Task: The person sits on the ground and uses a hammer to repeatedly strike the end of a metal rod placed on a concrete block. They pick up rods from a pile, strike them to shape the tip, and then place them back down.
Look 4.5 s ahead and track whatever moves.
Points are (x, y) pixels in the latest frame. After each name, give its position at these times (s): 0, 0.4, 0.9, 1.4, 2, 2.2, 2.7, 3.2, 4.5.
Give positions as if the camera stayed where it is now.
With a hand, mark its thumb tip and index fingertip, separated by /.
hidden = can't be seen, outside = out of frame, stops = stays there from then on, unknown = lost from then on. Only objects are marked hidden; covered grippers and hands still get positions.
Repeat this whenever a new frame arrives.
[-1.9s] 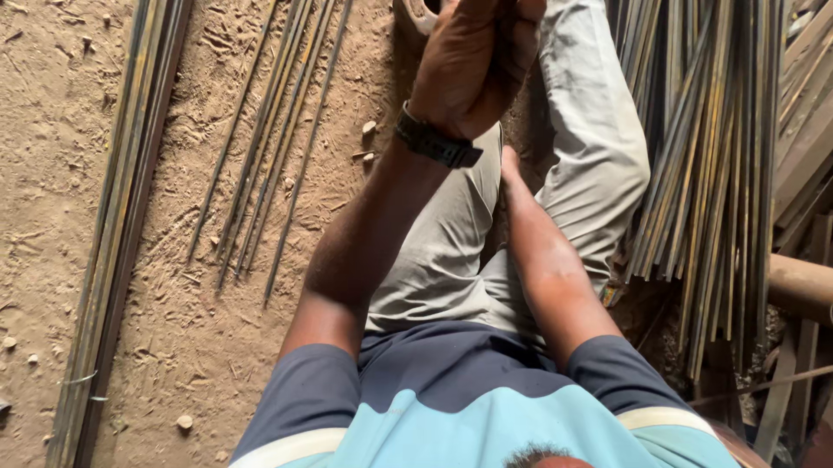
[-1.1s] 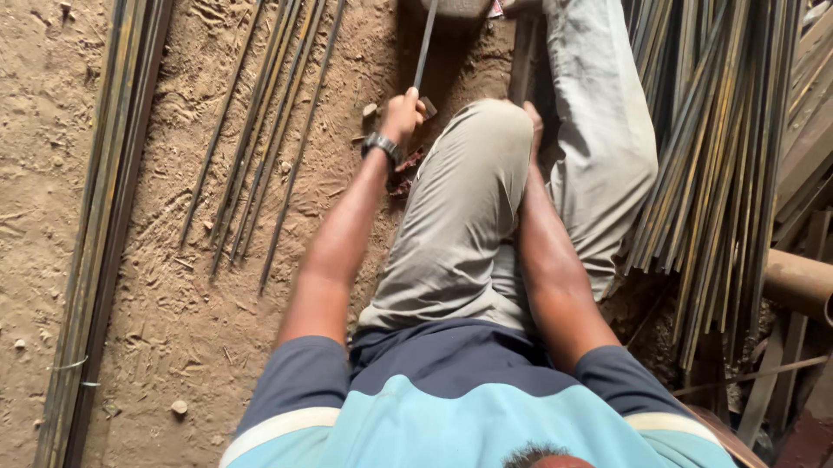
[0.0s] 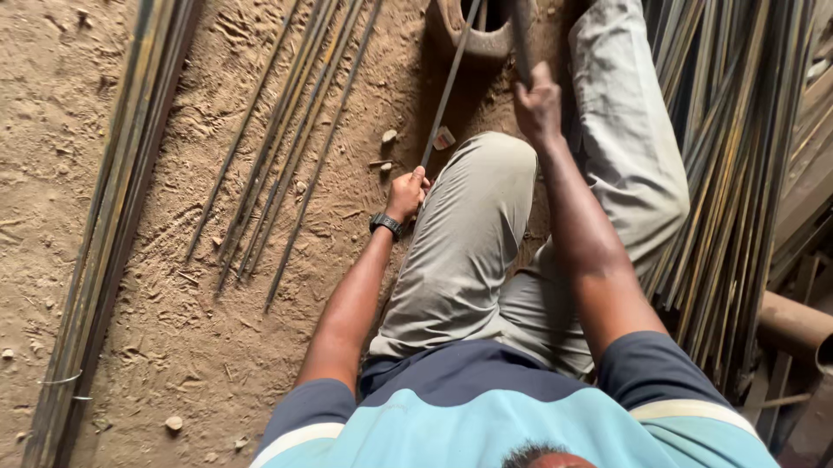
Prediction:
hammer: (522, 39) (535, 44) hidden hidden (523, 52) (524, 49) (526, 38) (593, 35) (538, 52)
square metal rod: (448, 88) (462, 84) (575, 44) (573, 40) (438, 77) (433, 96) (442, 114) (433, 142) (446, 140)
left hand: (419, 169)/(426, 187) (443, 153)/(454, 164) (544, 3)/outside outside (426, 111)/(432, 136) (408, 164)/(415, 188) (390, 251)/(396, 265) (368, 307)/(375, 324) (413, 224)/(425, 231)
right hand: (524, 75)/(531, 77) (532, 87)/(543, 96) (511, 96)/(516, 78) (504, 94)/(508, 75) (511, 90)/(523, 106) (516, 83)/(527, 107) (528, 66)/(541, 74) (557, 69)/(555, 76) (526, 100)/(546, 107)

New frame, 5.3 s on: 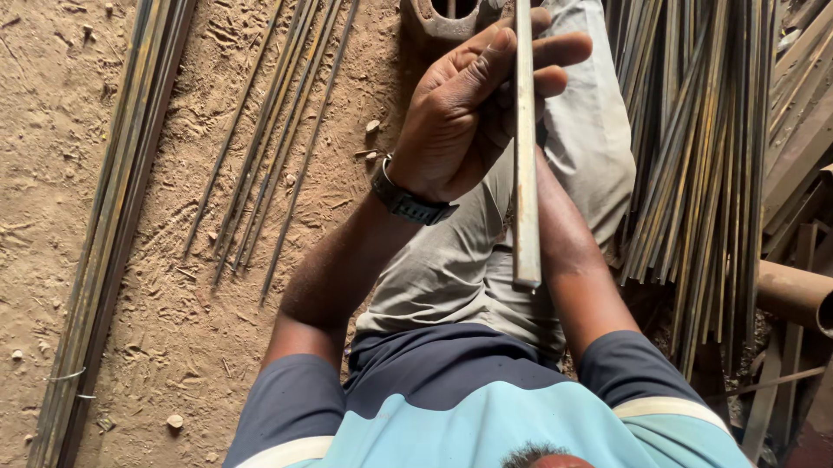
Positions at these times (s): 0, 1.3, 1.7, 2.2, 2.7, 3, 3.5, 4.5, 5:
hammer: hidden (507, 55) (570, 29) (525, 36) (500, 56) hidden hidden (538, 26) (510, 41)
square metal rod: (525, 137) (414, 116) (422, 133) (410, 134) (445, 135) (529, 130) (501, 124) (403, 155) (396, 139)
left hand: (486, 39)/(534, 28) (391, 190)/(393, 196) (373, 279)/(378, 289) (374, 280)/(378, 286) (443, 122)/(460, 127) (496, 18)/(541, 8) (495, 0)/(525, 26) (350, 325)/(356, 335) (356, 294)/(359, 299)
right hand: (479, 91)/(496, 93) (499, 97)/(511, 107) (543, 68)/(543, 75) (514, 76)/(520, 97) (494, 97)/(510, 115) (482, 89)/(494, 108) (488, 94)/(494, 113) (516, 55)/(521, 64) (511, 75)/(518, 98)

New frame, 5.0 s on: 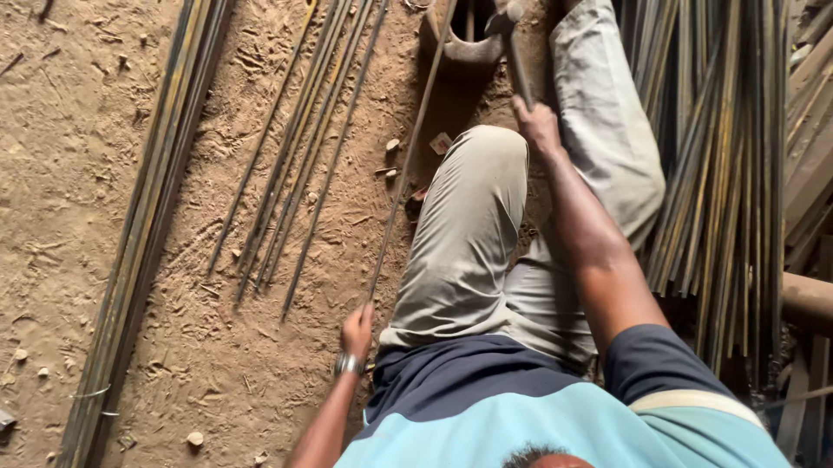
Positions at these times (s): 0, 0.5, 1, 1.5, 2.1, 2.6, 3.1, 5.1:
hammer: (515, 62) (512, 84) hidden hidden hidden (504, 81) (520, 56) hidden
square metal rod: (410, 153) (462, 114) (606, 31) (631, 27) (640, 27) (468, 104) (446, 71) hidden
left hand: (372, 301)/(374, 307) (462, 122)/(467, 136) (572, 26)/(607, 20) (596, 20)/(626, 37) (604, 19)/(638, 39) (451, 161)/(458, 168) (435, 122)/(435, 138) unknown
right hand: (518, 92)/(524, 114) (510, 118)/(521, 134) (507, 102)/(510, 114) (503, 99)/(507, 112) (499, 102)/(505, 115) (503, 112)/(514, 129) (516, 99)/(521, 110) (495, 110)/(503, 125)

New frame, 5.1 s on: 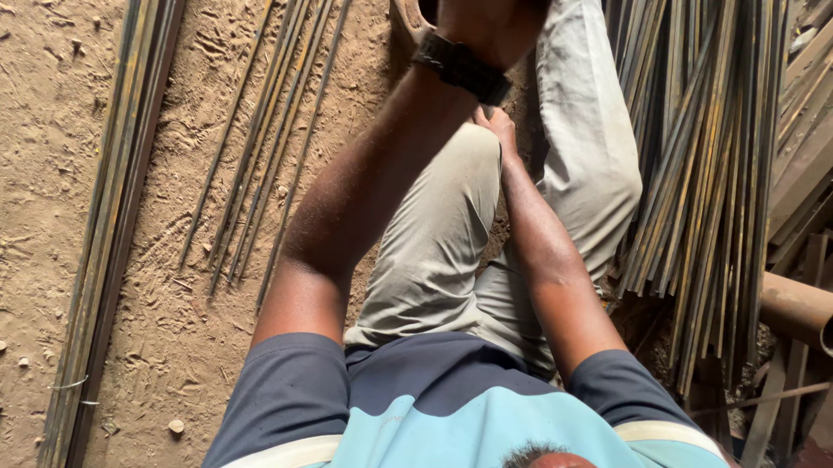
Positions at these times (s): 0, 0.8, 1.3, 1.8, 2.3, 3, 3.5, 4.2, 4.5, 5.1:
hammer: hidden (515, 40) (490, 36) (463, 29) (472, 21) (483, 72) (504, 52) (496, 54) (488, 66) (479, 58)
square metal rod: hidden (414, 95) (420, 100) (484, 91) (517, 68) (411, 91) (394, 146) (400, 147) (357, 163) (196, 109)
right hand: (473, 102)/(483, 117) (499, 83)/(501, 93) (486, 88)/(494, 106) (477, 93)/(482, 108) (479, 95)/(480, 105) (475, 110)/(484, 129) (493, 92)/(502, 105) (488, 95)/(505, 114) (485, 109)/(506, 120) (477, 103)/(495, 129)

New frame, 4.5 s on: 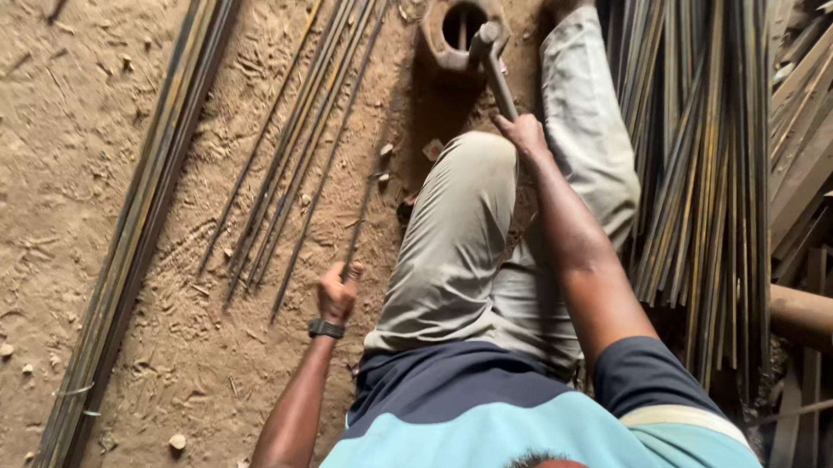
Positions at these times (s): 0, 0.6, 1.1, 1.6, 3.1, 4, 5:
hammer: (496, 75) (489, 67) (498, 64) (493, 66) (489, 58) (483, 75) (495, 78)
square metal rod: (375, 162) (246, 91) (370, 179) (391, 133) (405, 173) (426, 123) hidden
left hand: (358, 263)/(353, 271) (86, 171)/(155, 135) (349, 198)/(369, 194) (339, 229)/(346, 240) (361, 306)/(359, 318) (362, 313)/(357, 316) (348, 153)/(324, 139)
right hand: (494, 115)/(514, 126) (487, 108)/(504, 133) (493, 104)/(509, 129) (487, 104)/(504, 132) (495, 93)/(497, 124) (483, 108)/(487, 128) (493, 113)/(499, 137)

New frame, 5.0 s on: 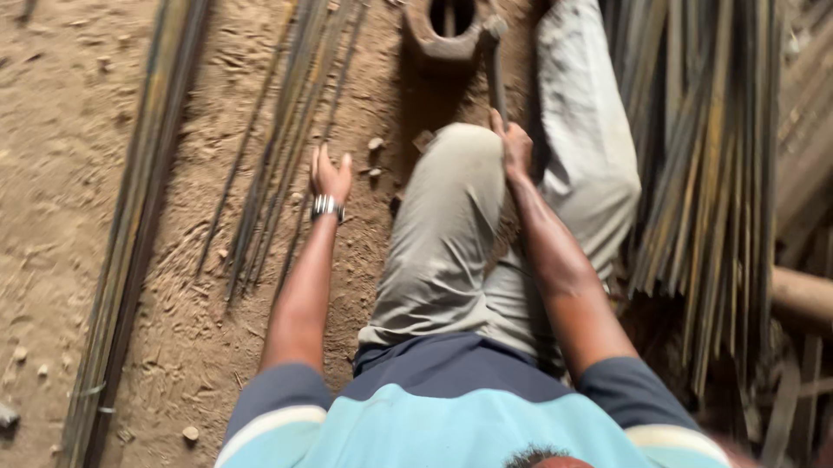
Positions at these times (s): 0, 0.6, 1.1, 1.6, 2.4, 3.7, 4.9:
hammer: (496, 75) (563, 115) (537, 130) (537, 130) (537, 130) (537, 130) (525, 122)
square metal rod: hidden hidden hidden hidden (667, 217) (546, 53) hidden
left hand: (347, 156)/(322, 142) (402, 152)/(399, 130) (432, 156)/(408, 135) (427, 161)/(405, 139) (441, 157)/(425, 140) (542, 71)/(555, 78) outside/(566, 17)
right hand: (495, 111)/(501, 135) (557, 126)/(570, 111) (676, 293)/(704, 296) (700, 295)/(743, 308) (643, 287)/(663, 285) (558, 6)/(535, 23) (518, 127)/(499, 131)

